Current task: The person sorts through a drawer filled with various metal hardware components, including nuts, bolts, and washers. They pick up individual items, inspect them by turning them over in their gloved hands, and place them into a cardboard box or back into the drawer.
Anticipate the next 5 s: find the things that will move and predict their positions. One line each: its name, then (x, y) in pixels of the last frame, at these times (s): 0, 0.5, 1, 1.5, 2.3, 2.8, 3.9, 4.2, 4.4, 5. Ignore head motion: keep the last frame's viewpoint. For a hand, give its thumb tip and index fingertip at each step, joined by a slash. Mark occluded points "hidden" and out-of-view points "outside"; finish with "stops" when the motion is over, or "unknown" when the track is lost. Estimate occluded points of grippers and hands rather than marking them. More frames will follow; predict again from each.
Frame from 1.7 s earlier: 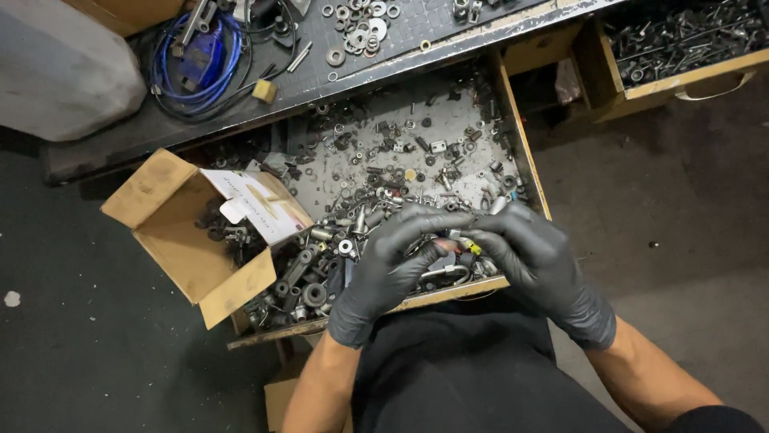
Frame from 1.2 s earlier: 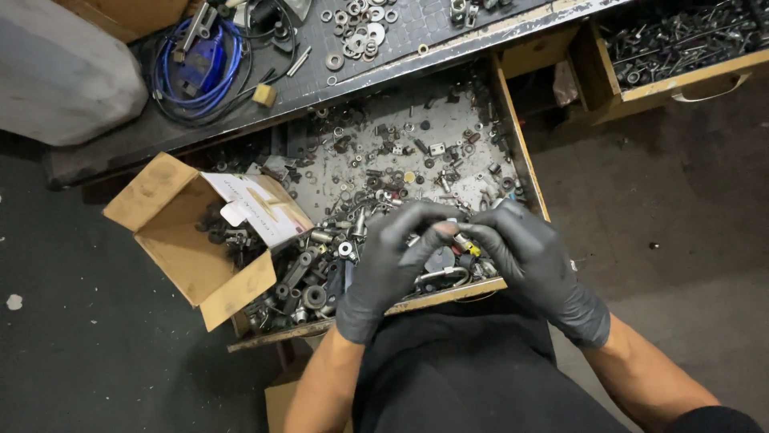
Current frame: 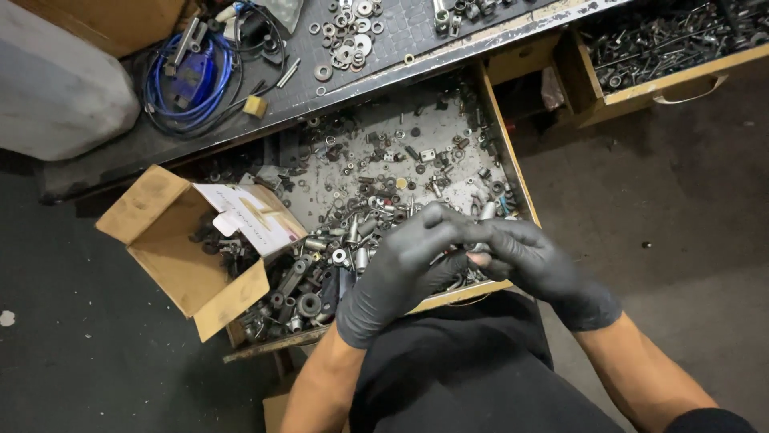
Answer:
long steel bolt: hidden hidden hidden (529, 189) (523, 178) (487, 202) (510, 205) (508, 237) (571, 154) outside
silver hex nut: hidden hidden (461, 212) (445, 205) (436, 200) (443, 212) (453, 214) (502, 157) (540, 115) hidden
left hand: (481, 254)/(482, 236) (474, 221)/(477, 205) (472, 218)/(485, 207) (424, 175)/(462, 235) (436, 199)/(449, 185) (446, 224)/(460, 194) (449, 213)/(459, 207) (465, 210)/(477, 213) (461, 209)/(478, 195) (444, 208)/(462, 201)
right hand: (489, 230)/(456, 245) (467, 229)/(470, 236) (474, 218)/(475, 213) (529, 197)/(522, 180) (502, 194)/(489, 182) (478, 221)/(458, 206) (473, 219)/(470, 185) (471, 230)/(466, 205) (532, 122)/(528, 129) outside

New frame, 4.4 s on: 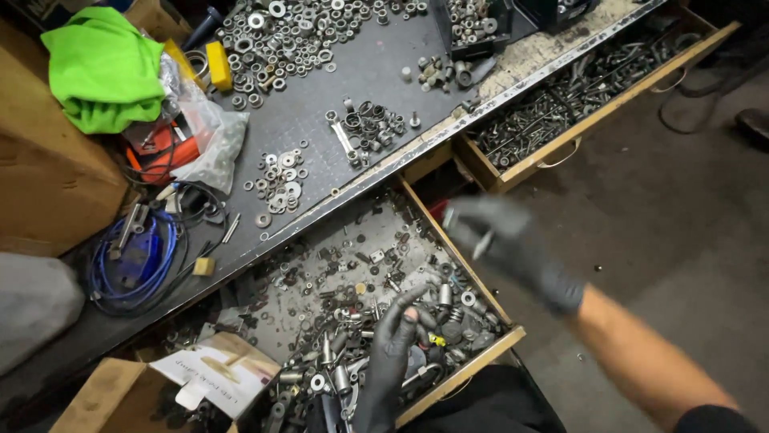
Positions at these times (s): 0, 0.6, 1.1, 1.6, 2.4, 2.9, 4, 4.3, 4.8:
long steel bolt: (483, 244) (526, 71) hidden hidden hidden outside (434, 97) (427, 100) (427, 100)
left hand: (414, 309)/(427, 288) (400, 311)/(416, 297) (402, 307)/(416, 297) (409, 301)/(422, 292) (405, 295)/(421, 289) (412, 294)/(429, 287) (397, 313)/(398, 294) (377, 281)/(370, 261) (381, 301)/(380, 289)
right hand: (445, 225)/(444, 230) (508, 55)/(506, 45) outside outside outside outside (427, 115)/(431, 94) (453, 187)/(449, 170) (435, 259)/(427, 243)

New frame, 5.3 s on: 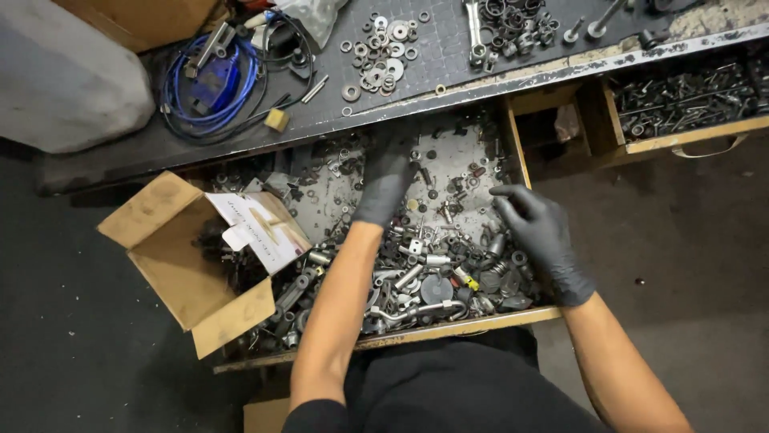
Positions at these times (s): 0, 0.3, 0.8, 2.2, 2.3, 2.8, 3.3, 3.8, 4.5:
long steel bolt: (607, 16) (607, 16) (607, 16) (506, 242) (508, 243) (511, 245) (500, 257) (511, 255) (526, 260)
silver flange nut: hidden hidden (483, 237) (493, 244) (492, 247) (498, 245) (480, 255) (494, 252) (515, 261)
left hand: (423, 170)/(413, 174) (431, 171)/(434, 156) (490, 258)/(471, 227) (489, 257)/(490, 231) (488, 260)/(490, 235) (493, 296)/(495, 268) (493, 280)/(486, 229) (504, 284)/(503, 226) (531, 300)/(543, 240)
right hand: (494, 204)/(490, 191) (492, 200)/(488, 191) (494, 197)/(489, 189) (513, 254)/(511, 221) (514, 253)/(523, 230) (513, 254)/(511, 241) (501, 264)/(499, 250) (509, 260)/(508, 250) (537, 253)/(520, 262)

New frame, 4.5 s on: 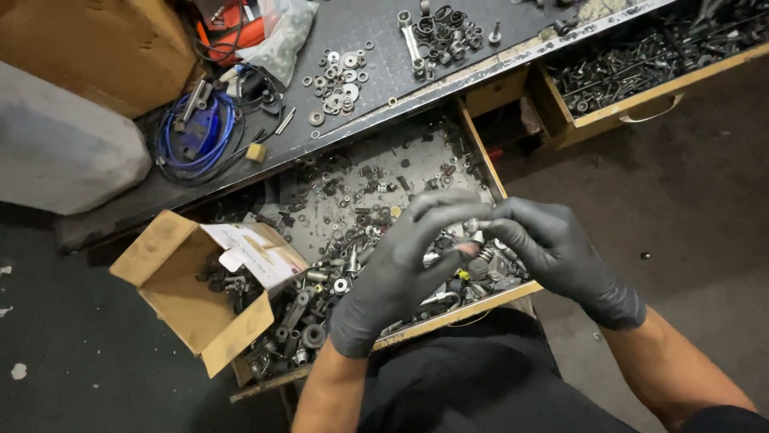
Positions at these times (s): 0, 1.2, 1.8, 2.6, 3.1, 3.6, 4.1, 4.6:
long steel bolt: (484, 225) hidden (601, 206) (591, 88) (585, 21) (513, 19) stops
left hand: (488, 253)/(483, 197) (515, 196)/(531, 184) (594, 167)/(592, 144) (531, 216)/(538, 208) (499, 240)/(506, 228) (428, 241)/(432, 220) (426, 243)/(407, 210) (405, 241)/(401, 229)
right hand: (491, 216)/(481, 229) (510, 209)/(513, 205) (560, 207)/(572, 170) outside (573, 35)/(583, 23) (532, 28)/outside (415, 189)/(418, 185) (383, 180)/(383, 171)

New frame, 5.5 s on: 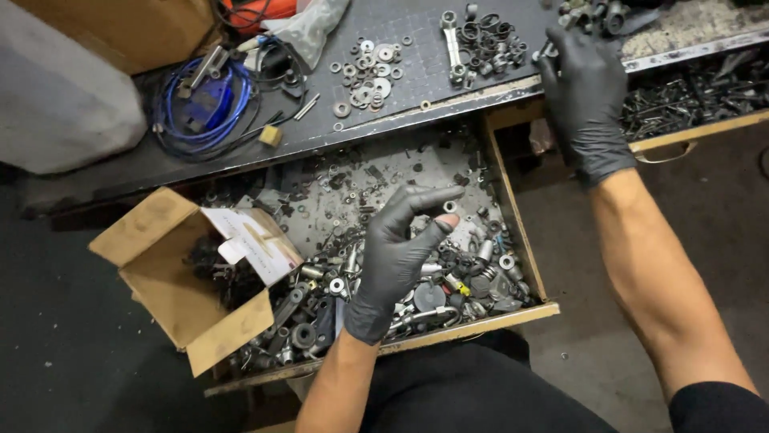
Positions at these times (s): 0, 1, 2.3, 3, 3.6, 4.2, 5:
short steel bolt: (542, 53) (505, 221) (488, 258) (460, 292) (508, 190) (549, 101) hidden
small steel nut: (449, 207) (478, 233) (469, 253) (444, 290) hidden hidden hidden
left hand: (455, 218)/(457, 193) (478, 247)/(475, 226) (477, 259)/(474, 253) (452, 300)/(447, 297) (412, 275)/(408, 276) (392, 218)/(372, 183) (445, 226)/(423, 193)
right hand: (537, 58)/(549, 32) (497, 235)/(510, 212) (487, 262)/(489, 248) (471, 296)/(468, 283) (451, 268)/(449, 260) (543, 101)/(554, 99) (544, 57)/(584, 42)

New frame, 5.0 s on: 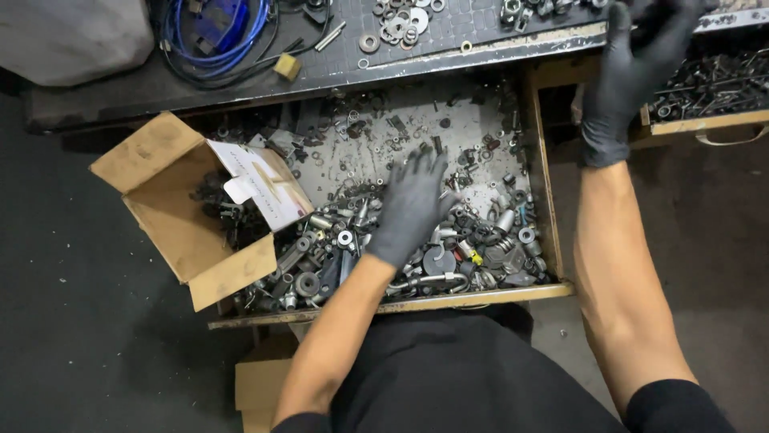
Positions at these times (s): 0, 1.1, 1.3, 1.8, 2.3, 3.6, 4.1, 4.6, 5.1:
left hand: (463, 195)/(444, 156) (480, 234)/(479, 195) (480, 247)/(473, 205) (445, 277)/(438, 239) (439, 280)/(435, 244) (377, 256)/(393, 261) (381, 259)/(382, 245) (373, 225)/(372, 214) (379, 230)/(366, 226)
right hand: (612, 5)/outside (526, 196)/(528, 176) (561, 225)/(561, 219) (500, 230)/(495, 221) (446, 222)/(442, 210) (558, 224)/(563, 212) (515, 219)/(508, 205) (479, 228)/(474, 220) (468, 229)/(460, 224)

